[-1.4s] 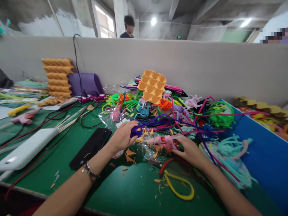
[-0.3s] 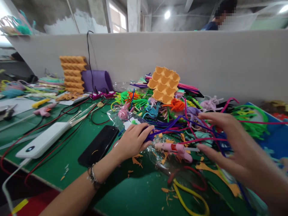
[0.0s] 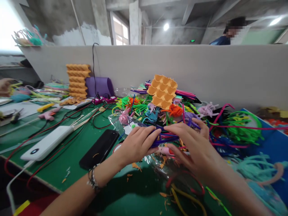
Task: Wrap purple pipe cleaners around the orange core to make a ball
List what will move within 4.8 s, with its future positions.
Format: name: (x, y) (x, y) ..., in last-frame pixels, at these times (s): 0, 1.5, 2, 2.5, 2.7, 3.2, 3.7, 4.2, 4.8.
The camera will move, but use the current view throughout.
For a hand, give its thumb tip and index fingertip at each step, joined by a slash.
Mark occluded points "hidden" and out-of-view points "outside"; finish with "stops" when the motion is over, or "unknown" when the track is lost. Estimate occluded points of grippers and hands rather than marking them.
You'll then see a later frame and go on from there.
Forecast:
purple pipe cleaner ball: (155, 137) (181, 133) (184, 139) (180, 134) (179, 133) (182, 132) (185, 130) (183, 128) (190, 120)
left hand: (162, 147)/(160, 130) (188, 152)/(186, 133) (193, 156)/(185, 138) (190, 149)/(179, 133) (186, 145)/(176, 129) (178, 136)/(172, 127) (191, 153)/(178, 124) (186, 141)/(189, 141) (172, 122)/(171, 130)
right hand: (168, 143)/(164, 133) (195, 139)/(197, 140) (201, 143)/(199, 147) (196, 143)/(198, 145) (197, 143)/(200, 142) (173, 144)/(185, 122) (183, 139)/(185, 121) (181, 135)/(183, 121) (185, 126)/(194, 112)

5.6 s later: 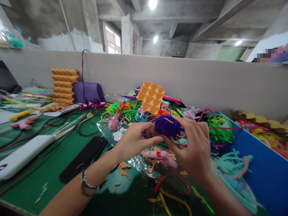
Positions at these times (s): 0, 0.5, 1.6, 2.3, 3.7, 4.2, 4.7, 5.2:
purple pipe cleaner ball: (167, 126) (174, 122) (174, 121) (162, 129) (159, 126) (169, 133) (175, 126) (164, 130)
left hand: (163, 138)/(155, 141) (143, 123)/(139, 129) (153, 125)/(146, 130) (171, 146)/(164, 111) (165, 135)/(149, 123) (165, 142)/(151, 103) (147, 117)/(138, 126) (162, 145)/(162, 112)
right hand: (165, 131)/(171, 120) (169, 127)/(176, 116) (170, 124)/(178, 119) (164, 134)/(166, 127) (161, 141)/(169, 128) (163, 139)/(173, 125) (167, 136)/(179, 118) (164, 135)/(164, 122)

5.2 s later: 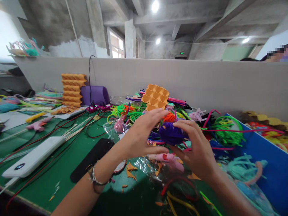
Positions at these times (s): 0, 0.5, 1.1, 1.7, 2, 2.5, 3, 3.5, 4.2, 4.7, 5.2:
purple pipe cleaner ball: (171, 133) (167, 134) (171, 138) (174, 145) (173, 145) (172, 146) (179, 160) (171, 145) (171, 146) (181, 166) (158, 143)
left hand: (170, 147)/(169, 115) (169, 144)/(173, 124) (172, 154)/(173, 125) (184, 172)/(185, 130) (183, 164)/(183, 133) (178, 166)/(174, 141) (187, 185)/(179, 159) (180, 164)/(172, 143) (181, 166)/(171, 145) (186, 184)/(181, 160) (158, 144)/(155, 135)
right hand: (171, 138)/(171, 125) (169, 145)/(170, 126) (172, 150)/(176, 132) (175, 158)/(176, 148) (173, 154)/(174, 145) (191, 151)/(189, 142) (195, 145)/(195, 149) (181, 153)/(179, 148) (183, 150)/(180, 147) (187, 140)/(188, 144) (205, 132)/(201, 132)

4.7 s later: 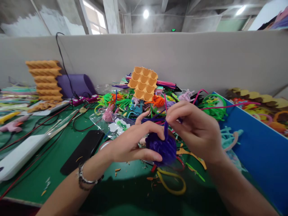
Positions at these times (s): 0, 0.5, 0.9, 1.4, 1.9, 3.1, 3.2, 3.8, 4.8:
purple pipe cleaner ball: (162, 148) (141, 128) (128, 127) (131, 132) (136, 138) (140, 144) (140, 143) (132, 134) (125, 122)
pink hot glue gun: (148, 142) (148, 142) (156, 141) (164, 136) (180, 136) (177, 139) (178, 139) (169, 133) (165, 137)
left hand: (166, 164)/(163, 142) (140, 129)/(138, 120) (128, 129)/(125, 122) (131, 134)/(129, 128) (141, 146)/(137, 139) (145, 152)/(142, 146) (145, 152)/(142, 146) (136, 138)/(132, 135) (134, 132)/(125, 127)
right hand: (169, 121)/(168, 126) (188, 111)/(183, 112) (165, 147)/(163, 145) (168, 143)/(168, 144) (166, 143)/(181, 150) (173, 146)/(180, 154) (174, 146)/(180, 154) (169, 140)/(173, 145) (167, 142)/(167, 138)

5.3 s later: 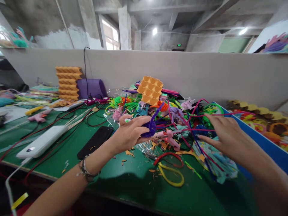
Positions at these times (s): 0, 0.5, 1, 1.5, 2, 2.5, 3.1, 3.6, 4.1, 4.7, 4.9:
purple pipe cleaner ball: (148, 127) (153, 133) (147, 135) (149, 134) (157, 126) (155, 132) (152, 139) (155, 143) (155, 145) (152, 143) (151, 142)
left hand: (153, 135)/(146, 133) (157, 145)/(152, 139) (155, 147)/(150, 134) (156, 149)/(148, 133) (154, 130)/(150, 109) (157, 142)/(167, 117) (153, 153)/(159, 133) (156, 160)/(159, 134) (155, 157)/(154, 149) (155, 156)/(155, 140) (154, 155)/(152, 140)
right hand: (198, 134)/(200, 116) (161, 135)/(160, 138) (164, 135)/(160, 138) (164, 139)/(159, 140) (154, 138)/(163, 123) (159, 137)/(149, 130) (154, 150)/(154, 122) (153, 157)/(151, 130) (167, 143)/(165, 137) (164, 139)/(166, 143) (164, 142)/(164, 147)

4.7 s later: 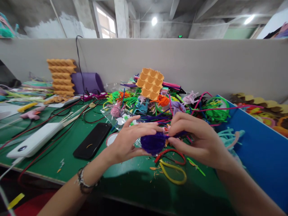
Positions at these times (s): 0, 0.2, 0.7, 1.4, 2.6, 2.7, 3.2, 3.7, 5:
purple pipe cleaner ball: (153, 142) (152, 140) (151, 138) (154, 129) (154, 126) (154, 127) (155, 131) (156, 131) (159, 142)
left hand: (156, 157)/(156, 139) (156, 155)/(153, 139) (157, 153)/(149, 140) (156, 140)/(150, 121) (162, 135)/(163, 111) (161, 139)/(162, 113) (164, 143)/(160, 122) (160, 136)/(160, 123) (163, 156)/(158, 140)
right hand: (167, 138)/(170, 142) (167, 141)/(168, 147) (161, 144)/(162, 131) (159, 136)/(152, 121) (161, 133)/(155, 118) (161, 136)/(156, 117) (163, 126)/(167, 124) (162, 126)/(166, 124) (171, 123)/(169, 127)

